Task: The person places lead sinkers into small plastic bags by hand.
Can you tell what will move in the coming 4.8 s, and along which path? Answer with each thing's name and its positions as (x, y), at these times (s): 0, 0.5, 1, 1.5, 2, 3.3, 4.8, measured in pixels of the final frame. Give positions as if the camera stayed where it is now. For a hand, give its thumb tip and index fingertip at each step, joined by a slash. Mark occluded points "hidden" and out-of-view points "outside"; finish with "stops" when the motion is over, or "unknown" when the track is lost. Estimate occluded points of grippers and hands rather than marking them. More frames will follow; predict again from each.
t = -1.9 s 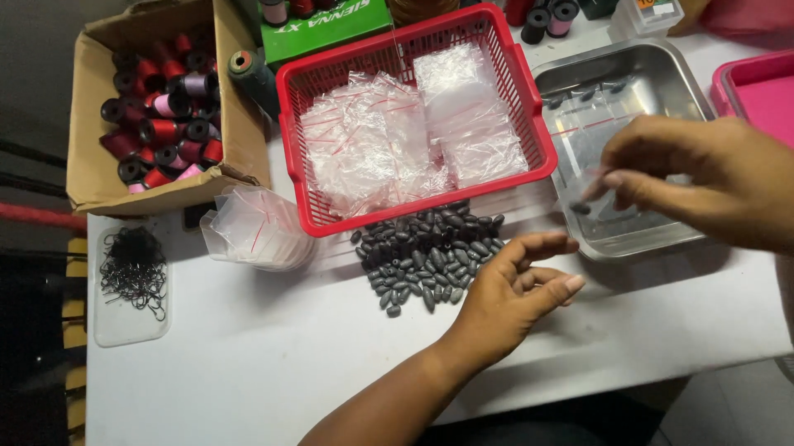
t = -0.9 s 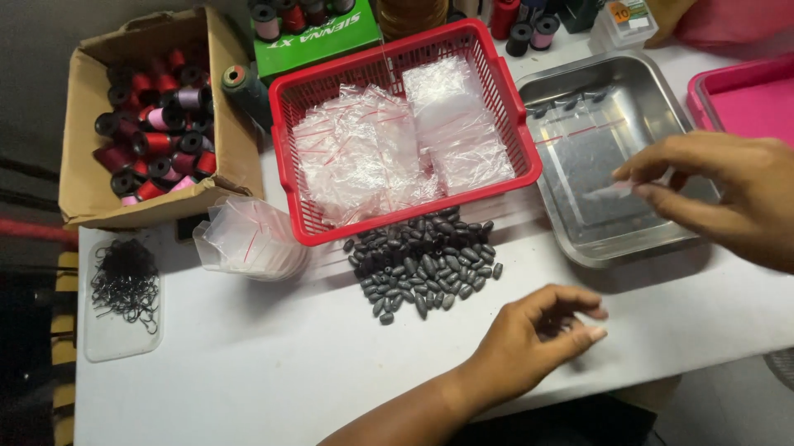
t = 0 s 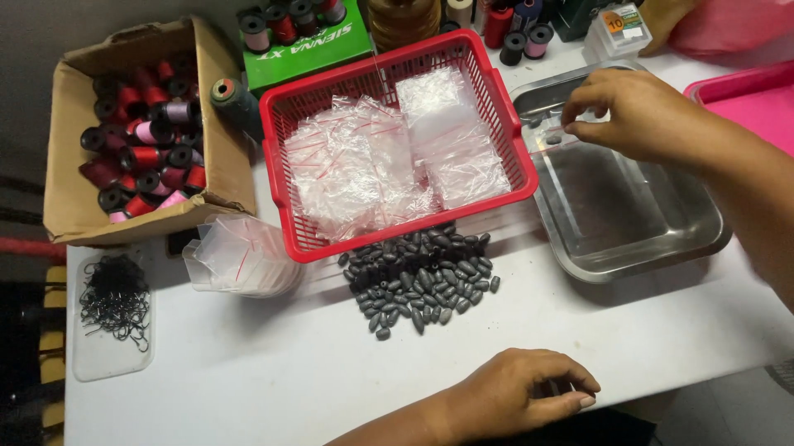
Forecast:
small clear zip bag with a sinker inside: (558, 134) (540, 136) (540, 141) (540, 142) (540, 141) (538, 141) (538, 150)
right hand: (570, 131)/(567, 128) (553, 156)/(554, 146) (551, 161)/(550, 149) (559, 154)/(557, 157) (559, 154)/(558, 156) (540, 174)/(544, 153) (592, 145)/(574, 125)

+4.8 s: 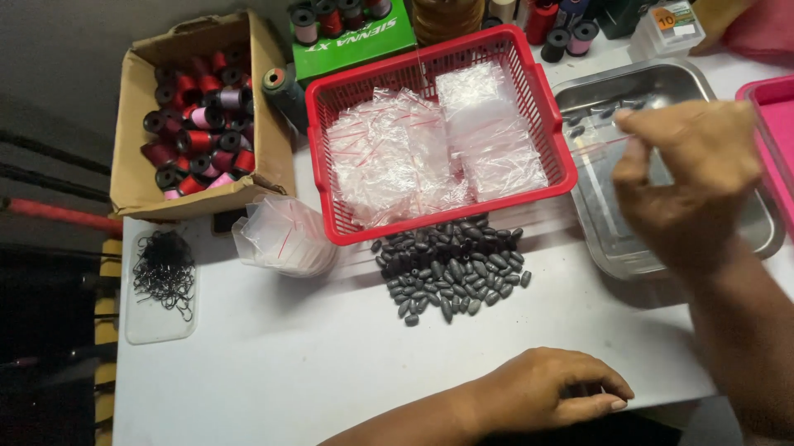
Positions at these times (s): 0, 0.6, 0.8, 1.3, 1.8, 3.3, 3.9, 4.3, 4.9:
small clear zip bag with red seal line: hidden hidden hidden hidden (265, 213) (493, 240) (484, 246) (487, 233) (492, 264)
left hand: (616, 406)/(628, 399) (326, 250)/(321, 226) (289, 231)/(266, 196) (294, 232)/(260, 181) (282, 216)/(241, 165) (469, 266)/(467, 236) (455, 252)/(462, 260) (431, 238)/(431, 248) (453, 257)/(453, 262)
right hand: (640, 141)/(622, 120) (468, 266)/(467, 252) (466, 269)/(466, 255) (472, 263)/(471, 250) (473, 265)/(469, 254) (499, 255)/(476, 238) (498, 269)/(476, 252) (507, 253)/(483, 239) (511, 278)/(485, 261)

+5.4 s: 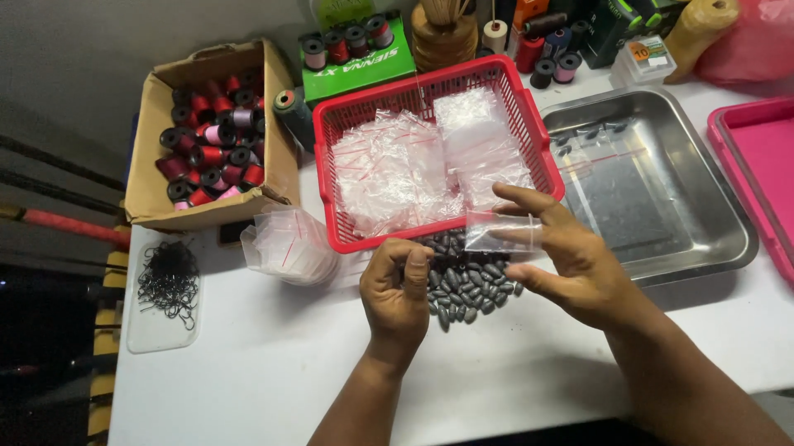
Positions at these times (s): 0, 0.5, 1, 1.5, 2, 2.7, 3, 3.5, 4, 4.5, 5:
small clear zip bag with red seal line: (501, 233) (512, 253) (503, 245) (535, 228) (578, 192) (568, 204) (568, 215) (543, 242) (530, 209) (522, 213) (495, 255)
gray oval lead sinker: (407, 331) (407, 331) (407, 331) (407, 331) (407, 331) (404, 327) (408, 328) (451, 265) hidden hidden hidden
left hand: (419, 251)/(428, 259) (420, 251)/(429, 259) (423, 251)/(431, 259) (412, 251)/(419, 258) (379, 239)/(387, 243) (409, 336)/(406, 326) (410, 335)/(408, 327) (448, 276)/(449, 253) (515, 262)/(521, 250) (536, 274)/(515, 242) (513, 285)/(501, 239)
right hand: (510, 275)/(492, 234) (555, 246)/(496, 261) (512, 269)/(484, 255) (541, 249)/(514, 218) (584, 226)/(560, 184) (568, 230)/(552, 213) (561, 232)/(542, 216) (564, 249)/(516, 239) (585, 197)/(504, 199) (568, 197)/(500, 206) (495, 271)/(493, 307)

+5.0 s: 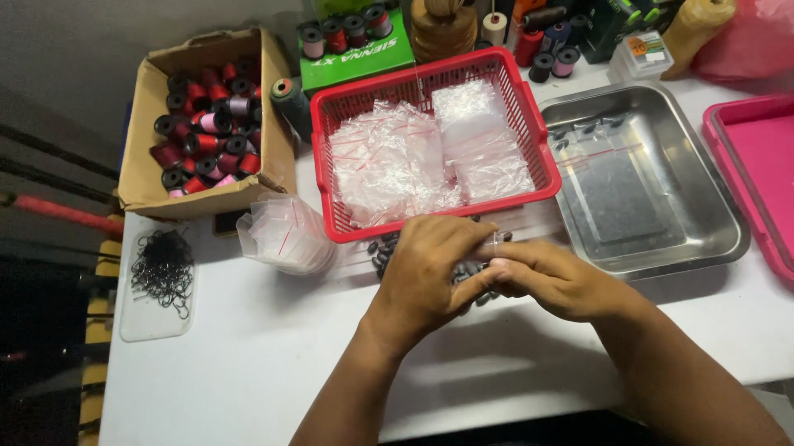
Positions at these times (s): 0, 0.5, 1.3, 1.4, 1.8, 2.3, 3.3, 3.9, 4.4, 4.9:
small clear zip bag with red seal line: (491, 244) (476, 259) (400, 229) (402, 228) (411, 230) (428, 237) (459, 238) stops
gray oval lead sinker: hidden hidden hidden hidden hidden (506, 229) (531, 189) (498, 128) (463, 192) (457, 213)
left hand: (508, 274)/(497, 228) (501, 271)/(498, 243) (365, 198)/(416, 196) (363, 199)/(414, 194) (375, 198)/(427, 196) (400, 204)/(447, 207) (430, 211)/(480, 211) stops
right hand: (491, 260)/(488, 296) (486, 260)/(502, 299) (434, 348)/(474, 364) (465, 259)/(462, 276) (453, 296)/(435, 298) (513, 223)/(505, 214) (540, 197)/(535, 179) (514, 127)/(500, 114) (474, 183)/(463, 186) (471, 203)/(460, 204)

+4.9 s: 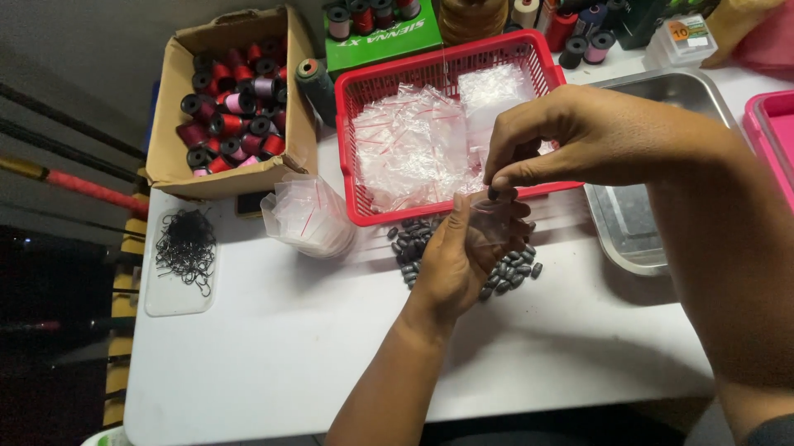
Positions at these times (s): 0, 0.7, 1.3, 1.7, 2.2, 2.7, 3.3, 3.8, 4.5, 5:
small clear zip bag with red seal line: (489, 223) (477, 214) (506, 208) (503, 212) stops
left hand: (459, 195)/(516, 197) (466, 196)/(493, 179) (508, 222)/(503, 181) (494, 213)/(493, 212) (499, 218)/(495, 206) (493, 220)/(494, 207) (489, 214)/(489, 209) (496, 223)/(487, 210) (499, 229)/(488, 201) (490, 223)/(485, 208)
right hand: (504, 186)/(491, 187) (504, 146)/(498, 160) (508, 211)/(506, 207) (516, 207)/(512, 198) (507, 216)/(505, 204) (507, 215)/(503, 205) (509, 209)/(502, 210) (504, 215)/(501, 215) (509, 208)/(502, 210) (511, 210)/(504, 209)

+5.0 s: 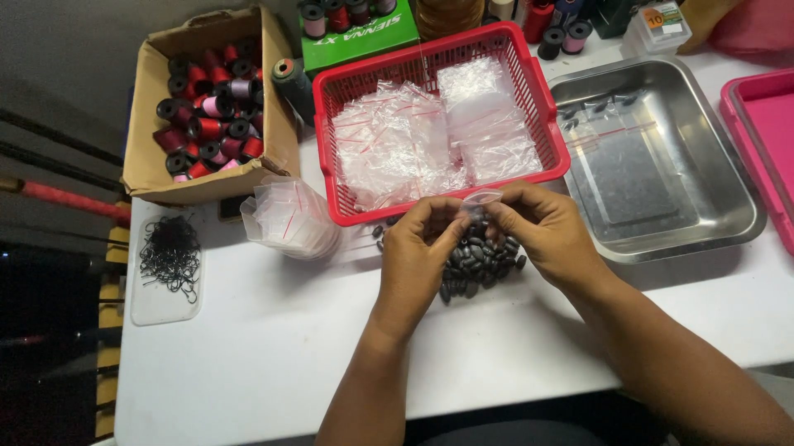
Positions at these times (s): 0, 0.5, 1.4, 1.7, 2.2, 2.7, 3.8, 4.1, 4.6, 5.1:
left hand: (470, 220)/(464, 204) (471, 218)/(470, 200) (470, 213)/(477, 209) (473, 215)/(478, 208) (468, 210)/(477, 206) (485, 217)/(489, 212) (482, 216)/(487, 214) (482, 215)/(487, 212) (476, 214)/(480, 212) (493, 221)/(483, 202)
right hand: (490, 205)/(484, 205) (487, 212)/(480, 209) (481, 219)/(479, 210) (487, 210)/(481, 211) (494, 206)/(490, 202) (489, 211)/(491, 204) (494, 212)/(496, 210) (499, 210)/(501, 209) (504, 207)/(501, 207) (507, 202)/(509, 199)

